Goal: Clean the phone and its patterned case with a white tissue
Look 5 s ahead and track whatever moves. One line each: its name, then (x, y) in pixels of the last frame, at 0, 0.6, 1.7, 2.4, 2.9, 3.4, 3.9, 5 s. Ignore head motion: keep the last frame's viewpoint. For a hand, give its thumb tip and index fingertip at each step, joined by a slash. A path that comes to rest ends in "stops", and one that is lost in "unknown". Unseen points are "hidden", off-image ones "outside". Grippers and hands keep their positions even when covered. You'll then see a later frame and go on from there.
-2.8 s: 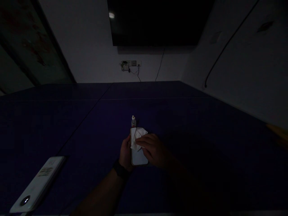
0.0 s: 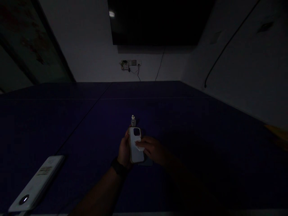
white tissue: (140, 145) (141, 140) (143, 139) (143, 146) (142, 139) (143, 140) (141, 147) (141, 151)
right hand: (143, 148)/(133, 143) (144, 145)/(135, 140) (146, 144)/(137, 140) (146, 147)/(137, 146) (147, 144)/(137, 142) (147, 145)/(137, 142) (144, 150)/(135, 150) (146, 153)/(135, 154)

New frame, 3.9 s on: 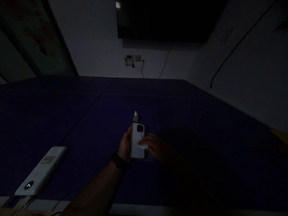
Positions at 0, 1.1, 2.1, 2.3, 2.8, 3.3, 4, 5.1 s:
white tissue: (143, 143) (143, 147) (140, 151) (136, 154) (134, 150) (135, 155) (139, 152) (133, 152)
left hand: (132, 128)/(139, 127) (132, 129)/(137, 127) (126, 126)/(140, 129) stops
right hand: (146, 147)/(137, 146) (147, 149)/(137, 149) (144, 155)/(134, 155) (142, 156)/(132, 159) (138, 152)/(130, 155) (139, 156)/(130, 159) (142, 154)/(137, 156) (137, 153)/(130, 154)

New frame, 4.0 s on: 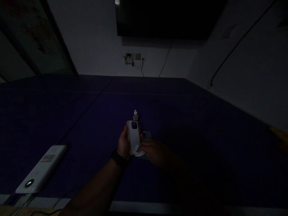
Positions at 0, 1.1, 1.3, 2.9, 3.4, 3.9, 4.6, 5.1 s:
white phone in a gold-edged case: (134, 137) (135, 138) (137, 140) stops
white tissue: (139, 151) (133, 151) (134, 144) (142, 137) (143, 135) (142, 153) (136, 147) (141, 154)
left hand: (126, 125)/(138, 129) (127, 124)/(140, 128) (129, 126)/(142, 129) (131, 126)/(141, 128) (133, 126)/(143, 128) (129, 125)/(135, 123) (129, 125)/(139, 125) (129, 125)/(139, 126)
right hand: (142, 152)/(136, 154) (137, 151)/(130, 153) (137, 148)/(130, 147) (144, 143)/(137, 140) (146, 140)/(140, 136) (142, 158)/(138, 157) (138, 149)/(131, 149) (142, 158)/(137, 159)

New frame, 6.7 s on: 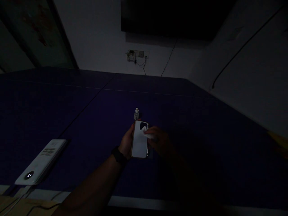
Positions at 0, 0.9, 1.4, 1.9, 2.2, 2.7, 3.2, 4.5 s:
white phone in a gold-edged case: (140, 139) (143, 144) (144, 141) (138, 134) (138, 134) (137, 133) stops
white tissue: (148, 133) (143, 127) (141, 126) (136, 123) (133, 128) (131, 136) (131, 141) (133, 143)
left hand: (134, 124)/(143, 122) (138, 128)/(149, 128) (140, 125)/(147, 124) (134, 121)/(142, 124) (133, 121)/(141, 124) (131, 120)/(138, 119) (130, 120)/(135, 116) (131, 120)/(137, 116)
right hand: (148, 139)/(144, 135) (145, 137)/(139, 126) (145, 134)/(138, 124) (139, 129)/(132, 123) (137, 131)/(130, 128) (134, 137)/(130, 136) (132, 140)/(130, 140) (134, 143)/(130, 143)

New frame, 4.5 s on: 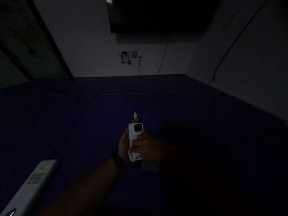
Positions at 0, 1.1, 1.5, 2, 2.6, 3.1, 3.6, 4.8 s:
white phone in a gold-edged case: (136, 142) (137, 142) (139, 143) (138, 143) (139, 145) (140, 145) hidden (137, 150)
white tissue: (134, 155) (135, 147) (138, 136) (138, 145) (139, 139) (139, 138) (137, 156) (143, 136)
left hand: (129, 128)/(135, 122) (129, 128)/(143, 130) (132, 129)/(142, 130) (131, 128)/(144, 132) (133, 131)/(143, 135) (133, 129)/(144, 131) unknown
right hand: (135, 155)/(131, 156) (138, 163)/(130, 156) (140, 161)/(132, 139) (141, 178)/(131, 152) (138, 177)/(130, 145) (138, 170)/(133, 143) (146, 178)/(134, 163) (149, 146)/(143, 142)

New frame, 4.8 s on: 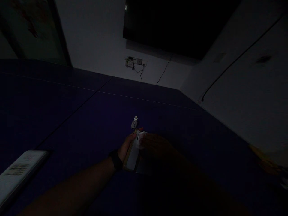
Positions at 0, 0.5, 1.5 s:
white tissue: (141, 139) (138, 148) (143, 137)
right hand: (146, 149)/(140, 145) (138, 161)/(134, 153) (147, 148)/(142, 144)

